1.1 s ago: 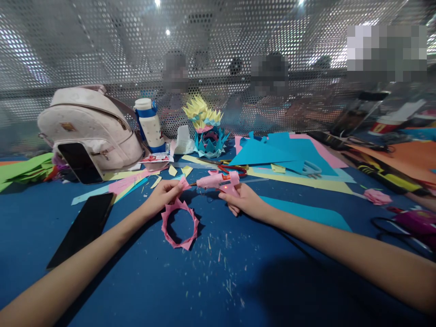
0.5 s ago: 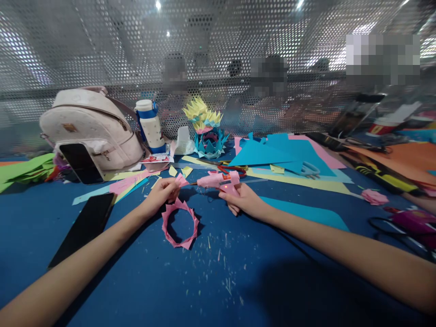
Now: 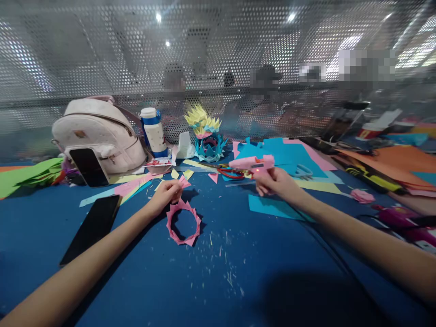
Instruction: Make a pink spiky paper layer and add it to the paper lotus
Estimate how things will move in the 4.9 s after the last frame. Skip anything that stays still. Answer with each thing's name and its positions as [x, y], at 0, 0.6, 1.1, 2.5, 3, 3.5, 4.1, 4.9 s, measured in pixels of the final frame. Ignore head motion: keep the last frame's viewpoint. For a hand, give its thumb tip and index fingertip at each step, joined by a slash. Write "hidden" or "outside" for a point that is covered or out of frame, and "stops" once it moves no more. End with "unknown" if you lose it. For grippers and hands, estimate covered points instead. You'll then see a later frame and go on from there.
pink hot glue gun: [253, 165] [299, 178] stops
folded pink paper triangle: [184, 183] [185, 183] [186, 184] [188, 184] [187, 186] [188, 187] [189, 191] [195, 210]
left hand: [185, 184]/[176, 195] [186, 184]/[177, 195] [190, 187]/[176, 198] [187, 186]/[185, 186] [184, 187]/[182, 188] [188, 187]/[184, 187] [189, 191]/[184, 182] [161, 230]/[172, 221]
right hand: [252, 175]/[257, 184] [294, 185]/[299, 192] [306, 148]/[295, 149] [192, 184]/[191, 186] [189, 188]/[189, 188] [188, 188]/[189, 189] [185, 190]/[188, 190] [192, 206]/[193, 207]

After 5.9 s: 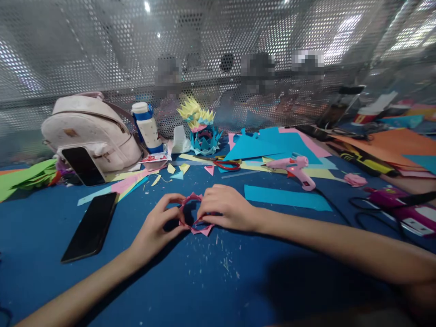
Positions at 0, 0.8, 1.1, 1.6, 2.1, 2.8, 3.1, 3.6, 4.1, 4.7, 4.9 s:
pink spiky paper ring: [197, 213] [197, 212] [197, 213] [197, 212] [197, 212] [192, 216] [192, 221] [190, 221] [189, 221] [192, 223] [193, 226]
left hand: [188, 222]/[185, 226] [187, 217]/[183, 220] [186, 216]/[183, 220] [185, 216]/[183, 219] [185, 215]/[183, 218] [185, 224]/[184, 218] [187, 233]/[177, 236] [186, 233]/[181, 236] [187, 233]/[184, 233] [189, 238]/[196, 230] [189, 244]/[198, 240]
right hand: [198, 219]/[198, 220] [196, 218]/[195, 218] [197, 217]/[196, 218] [196, 212]/[198, 220] [196, 225]/[195, 221] [205, 220]/[201, 223] [204, 219]/[203, 222] [210, 221]/[207, 226] [203, 218]/[204, 222] [203, 219]/[208, 223] [204, 220]/[210, 223]

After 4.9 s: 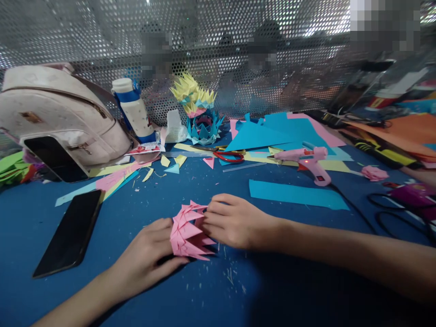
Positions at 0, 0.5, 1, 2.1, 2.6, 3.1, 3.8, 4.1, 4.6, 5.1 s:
pink spiky paper ring: [191, 231] [203, 233] [203, 233] [198, 229] [199, 230] [199, 229] [198, 230] [199, 230] [199, 230] [182, 204]
left hand: [186, 257]/[197, 252] [186, 255]/[194, 252] [186, 253]/[193, 253] [185, 244]/[190, 249] [186, 244]/[191, 249] [185, 244]/[191, 248] [186, 244]/[194, 247] [185, 244]/[192, 248] [185, 244]/[193, 249] [167, 215]/[169, 219]
right hand: [205, 228]/[211, 230] [217, 232]/[224, 238] [223, 237]/[227, 245] [223, 238]/[217, 234] [221, 240]/[218, 236] [219, 244]/[212, 239] [221, 240]/[216, 237] [221, 242]/[214, 237] [220, 247]/[213, 240] [211, 229]/[209, 230]

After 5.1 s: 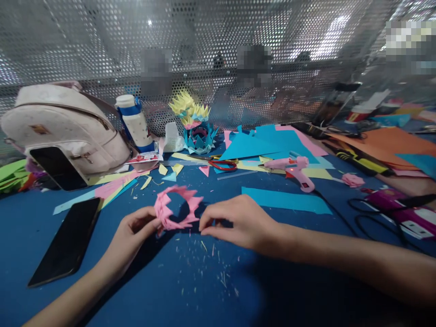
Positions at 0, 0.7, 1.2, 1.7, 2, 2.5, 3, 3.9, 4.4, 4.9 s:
pink spiky paper ring: [177, 209] [163, 205] [169, 205] [180, 218] [179, 225] [169, 220] [161, 208] [161, 203] [158, 201] [143, 200]
folded pink paper triangle: [205, 171] [205, 171] [205, 171] [205, 171] [205, 171] [205, 171] [205, 171] [197, 185] [198, 195] [197, 230]
left hand: [164, 219]/[165, 224] [147, 203]/[143, 206] [161, 222]/[167, 194] [152, 226]/[174, 212] [164, 234]/[174, 214] [166, 235]/[172, 198] [159, 226]/[165, 195] [136, 203]/[151, 193] [141, 200]/[152, 195] [135, 207]/[133, 185]
right hand: [203, 231]/[202, 232] [197, 222]/[202, 225] [198, 225]/[189, 210] [198, 229]/[195, 229] [198, 237]/[192, 239] [213, 191]/[203, 185] [206, 166]/[204, 165] [194, 183]/[200, 185] [198, 194]/[197, 193] [202, 227]/[194, 223]

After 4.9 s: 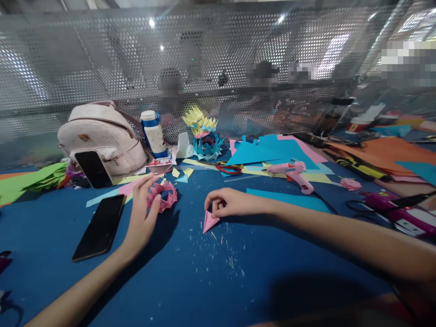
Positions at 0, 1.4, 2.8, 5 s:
pink hot glue gun: [291, 171] hidden [233, 203] hidden
left hand: [163, 196]/[162, 179] [207, 256]/[219, 224] [203, 243]/[213, 224] [201, 241]/[215, 223]

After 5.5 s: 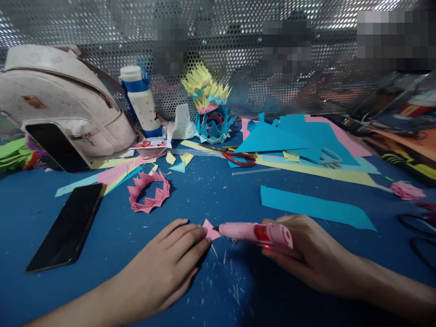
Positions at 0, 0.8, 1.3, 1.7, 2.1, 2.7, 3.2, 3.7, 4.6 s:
pink hot glue gun: [257, 234] [263, 236] [261, 241] [263, 241] [267, 240] [266, 235] [261, 235] [267, 214] [291, 167]
folded pink paper triangle: [211, 231] [211, 231] [211, 231] [211, 231] [211, 231] [211, 231] [211, 231] [211, 231] [208, 240]
left hand: [194, 266]/[216, 242] [195, 265]/[216, 242] [195, 265]/[216, 242] [194, 266]/[215, 242] [194, 267]/[216, 242] [194, 266]/[216, 242] [194, 264]/[217, 243] [199, 264]/[215, 242] [198, 245]/[204, 240]
right hand: [264, 247]/[282, 253] [266, 250]/[283, 251] [267, 255]/[285, 255] [269, 252]/[289, 256] [269, 251]/[290, 255] [267, 249]/[289, 253] [265, 248]/[283, 251] [266, 228]/[288, 238] [303, 177]/[301, 166]

